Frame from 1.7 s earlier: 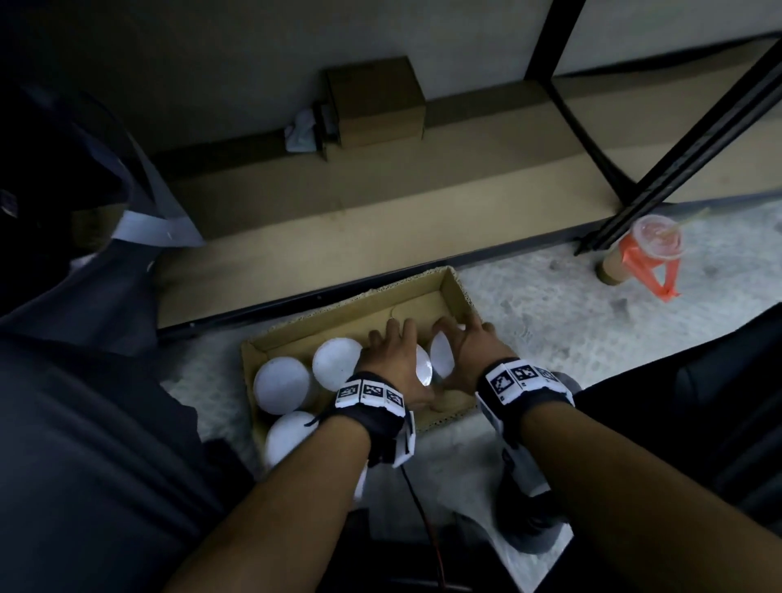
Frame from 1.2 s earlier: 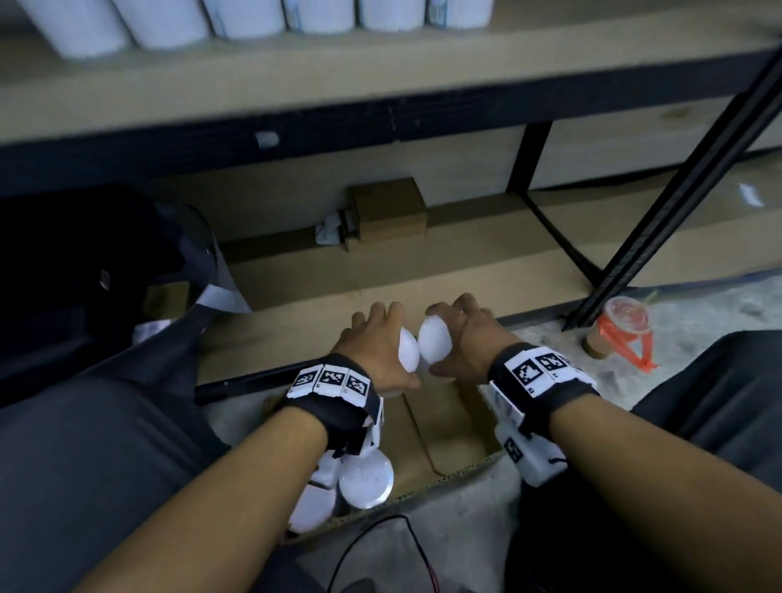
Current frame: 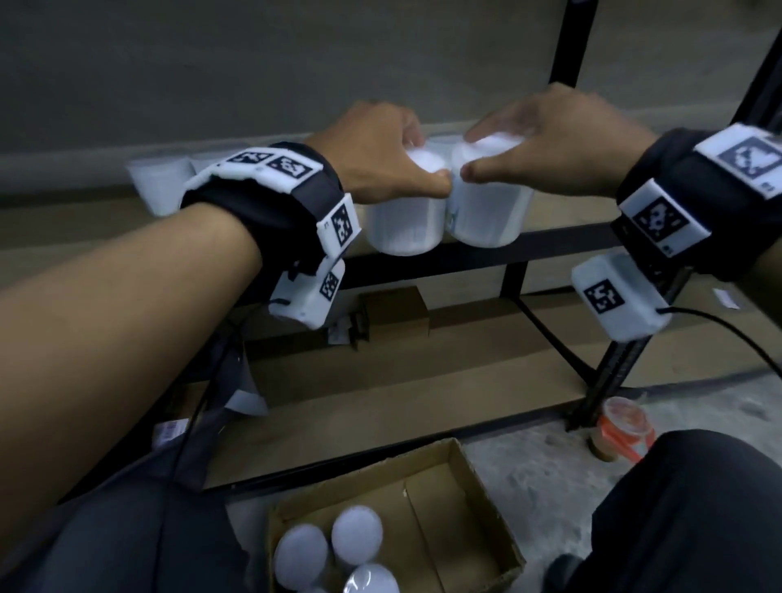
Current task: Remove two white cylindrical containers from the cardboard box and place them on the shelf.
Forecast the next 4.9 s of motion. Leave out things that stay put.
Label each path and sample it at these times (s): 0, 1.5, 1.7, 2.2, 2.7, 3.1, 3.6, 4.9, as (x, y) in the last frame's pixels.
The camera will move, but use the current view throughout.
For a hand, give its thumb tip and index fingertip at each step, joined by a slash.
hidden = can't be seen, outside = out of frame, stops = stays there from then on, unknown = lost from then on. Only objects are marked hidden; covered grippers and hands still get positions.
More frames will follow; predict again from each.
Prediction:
white cylindrical container: (406, 208) (411, 207) (414, 207) (420, 200) (426, 192) (429, 189) (427, 185) (413, 188)
white cylindrical container: (490, 196) (480, 201) (481, 201) (481, 195) (477, 185) (475, 181) (474, 177) (469, 185)
left hand: (454, 175)/(423, 145) (431, 184)/(434, 165) (431, 184)/(436, 164) (437, 175)/(438, 156) (445, 169)/(441, 150) (445, 169)/(438, 151) (436, 175)/(432, 146) (366, 357)/(355, 351)
right hand: (464, 161)/(472, 135) (478, 174)/(459, 165) (485, 171)/(461, 165) (482, 180)/(465, 167) (483, 172)/(470, 157) (480, 166)/(470, 152) (482, 162)/(468, 147) (397, 336)/(389, 323)

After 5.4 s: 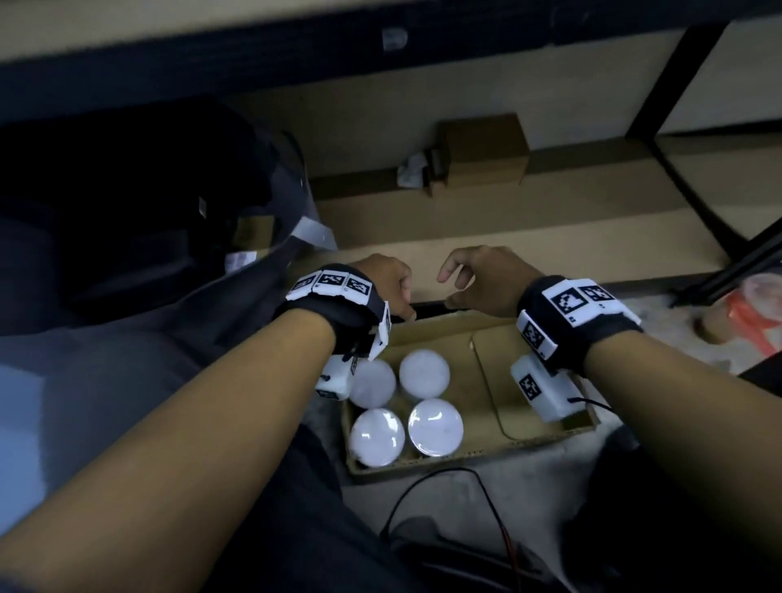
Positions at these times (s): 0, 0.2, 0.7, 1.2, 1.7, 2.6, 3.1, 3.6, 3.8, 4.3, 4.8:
white cylindrical container: (371, 383) (371, 383) (381, 376) (388, 372) (389, 373) (397, 342) (402, 306) (397, 159) outside outside outside
white cylindrical container: (424, 374) (424, 374) (419, 372) (415, 375) (416, 375) (427, 340) (461, 290) (514, 156) (563, 19) outside outside
left hand: (414, 317)/(404, 302) (406, 346)/(399, 326) (400, 378)/(389, 358) (407, 397)/(398, 346) (398, 392)/(392, 345) (407, 369)/(391, 325) (428, 315)/(409, 269) (450, 164)/(420, 94) outside outside outside
right hand: (445, 304)/(442, 285) (439, 335)/(433, 312) (420, 383)/(418, 341) (408, 398)/(419, 352) (412, 396)/(420, 352) (425, 368)/(430, 315) (446, 310)/(447, 244) (493, 158)/(495, 75) outside outside outside

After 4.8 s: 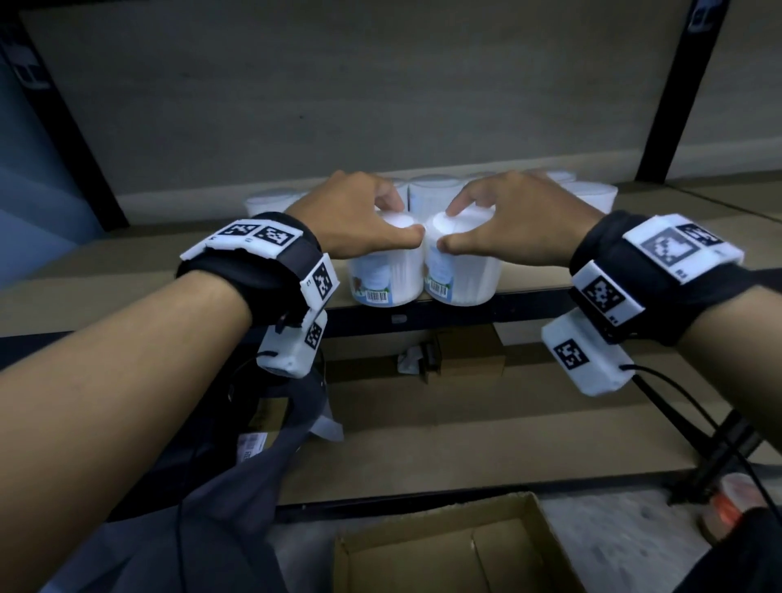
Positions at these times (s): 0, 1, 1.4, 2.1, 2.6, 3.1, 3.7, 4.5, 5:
white cylindrical container: (386, 260) (391, 262) (390, 261) (391, 242) (392, 234) stops
white cylindrical container: (462, 258) (465, 257) (462, 255) (450, 237) (448, 229) stops
left hand: (425, 230)/(407, 216) (400, 243)/(410, 226) (399, 239)/(406, 224) (398, 224)/(403, 209) (398, 215)/(403, 200) (398, 210)/(403, 196) (405, 241)/(409, 198) (421, 470)/(411, 445) (389, 582)/(376, 563)
right hand: (439, 239)/(450, 215) (470, 235)/(443, 222) (483, 224)/(448, 224) (470, 211)/(441, 212) (469, 204)/(439, 203) (465, 203)/(437, 202) (467, 220)/(442, 192) (448, 440)/(439, 419) (433, 578)/(436, 536)

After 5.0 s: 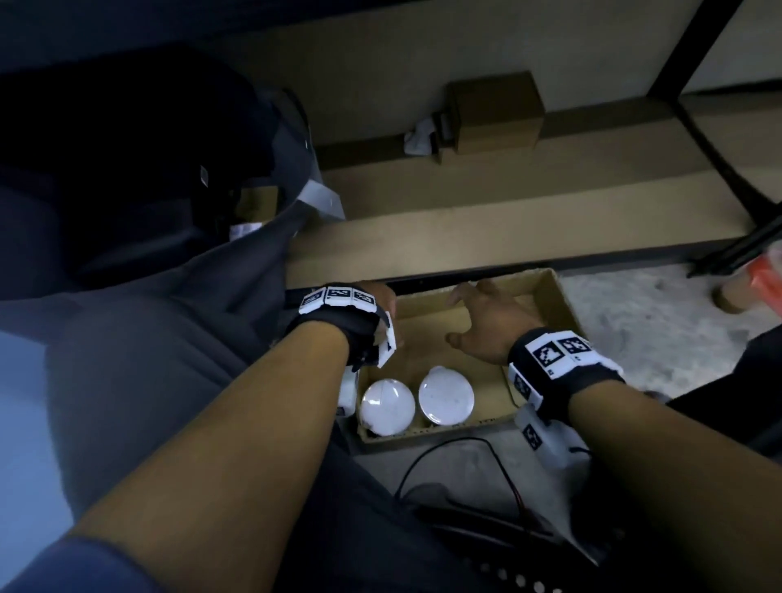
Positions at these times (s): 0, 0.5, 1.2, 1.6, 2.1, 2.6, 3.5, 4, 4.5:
white cylindrical container: (387, 407) (393, 411) (405, 418) (409, 412) (409, 359) (381, 281) hidden hidden outside
white cylindrical container: (446, 396) (443, 393) (433, 391) (435, 387) (435, 343) (428, 280) hidden hidden outside
left hand: (402, 343)/(389, 330) (398, 369)/(397, 359) (406, 406)/(391, 363) (412, 405)/(393, 362) (407, 348)/(394, 311) (399, 298)/(381, 239) outside outside outside
right hand: (447, 338)/(451, 305) (432, 384)/(439, 346) (425, 418)/(438, 372) (425, 410)/(439, 369) (426, 367)/(444, 312) (412, 299)/(428, 237) outside outside outside

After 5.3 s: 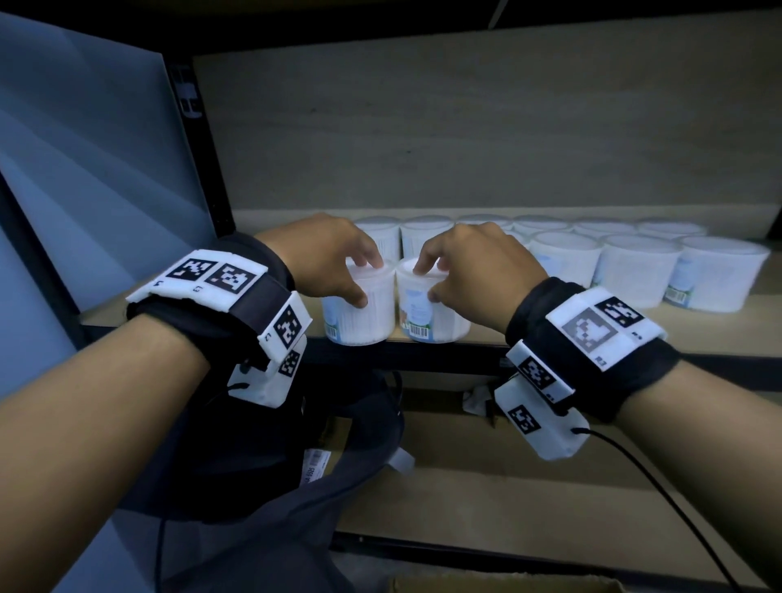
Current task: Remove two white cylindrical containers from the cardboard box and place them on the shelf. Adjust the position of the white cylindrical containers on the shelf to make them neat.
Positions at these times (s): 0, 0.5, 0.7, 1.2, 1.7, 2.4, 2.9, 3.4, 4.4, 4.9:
white cylindrical container: (716, 274) (716, 274) (716, 274) (716, 274) (716, 274) (716, 274) (716, 274) (716, 274) (716, 274) (693, 285)
white cylindrical container: (360, 303) (362, 291) (361, 284) (363, 274) (364, 270) (366, 266) stops
white cylindrical container: (431, 302) (429, 291) (424, 284) (419, 275) (418, 269) (419, 267) (418, 265) (423, 257) stops
left hand: (369, 298)/(381, 260) (368, 288)/(380, 254) (368, 282)/(378, 249) (366, 271)/(375, 243) (367, 265)/(373, 244) (371, 260)/(378, 236) (370, 260)/(378, 233) (387, 258)/(385, 229) (660, 273)/(642, 238) (671, 275)/(662, 242)
right hand: (441, 285)/(416, 269) (434, 276)/(411, 263) (429, 266)/(407, 257) (424, 257)/(403, 248) (418, 256)/(400, 243) (420, 250)/(402, 240) (422, 248)/(401, 237) (542, 205)/(507, 206) (723, 255)/(697, 234) (700, 266)/(686, 237)

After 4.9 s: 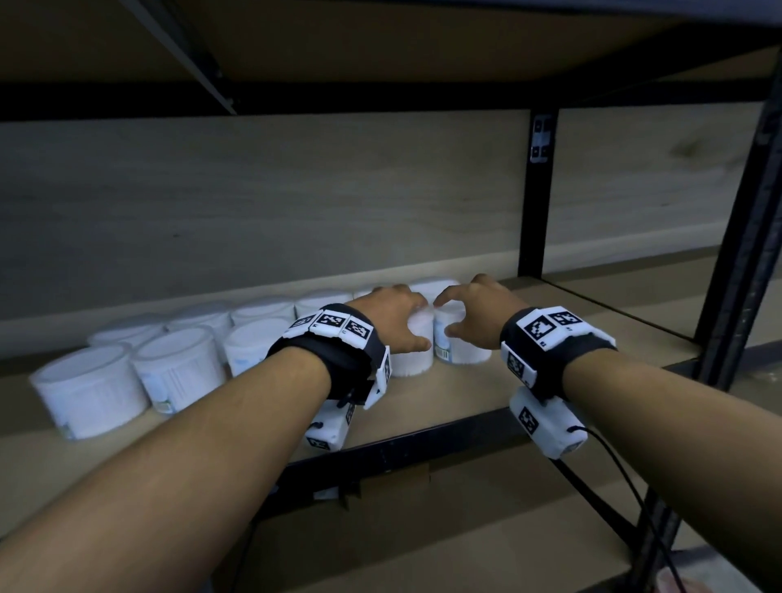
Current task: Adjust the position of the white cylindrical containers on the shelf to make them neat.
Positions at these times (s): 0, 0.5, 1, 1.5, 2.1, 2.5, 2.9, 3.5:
white cylindrical container: (412, 342) (411, 345) (414, 351) (426, 364) (435, 381) stops
white cylindrical container: (462, 335) (463, 335) (470, 340) (487, 350) (500, 362) (500, 354) stops
left hand: (426, 341)/(420, 308) (425, 336)/(425, 302) (433, 344)/(426, 314) (449, 357)/(440, 323) (467, 372)/(452, 336) (464, 364)/(447, 306) (451, 368)/(447, 327) (468, 382)/(449, 347)
right hand: (448, 327)/(436, 301) (444, 324)/(438, 306) (450, 329)/(445, 312) (468, 338)/(459, 318) (482, 347)/(472, 325) (491, 329)/(503, 299) (488, 337)/(507, 298) (503, 364)/(503, 332)

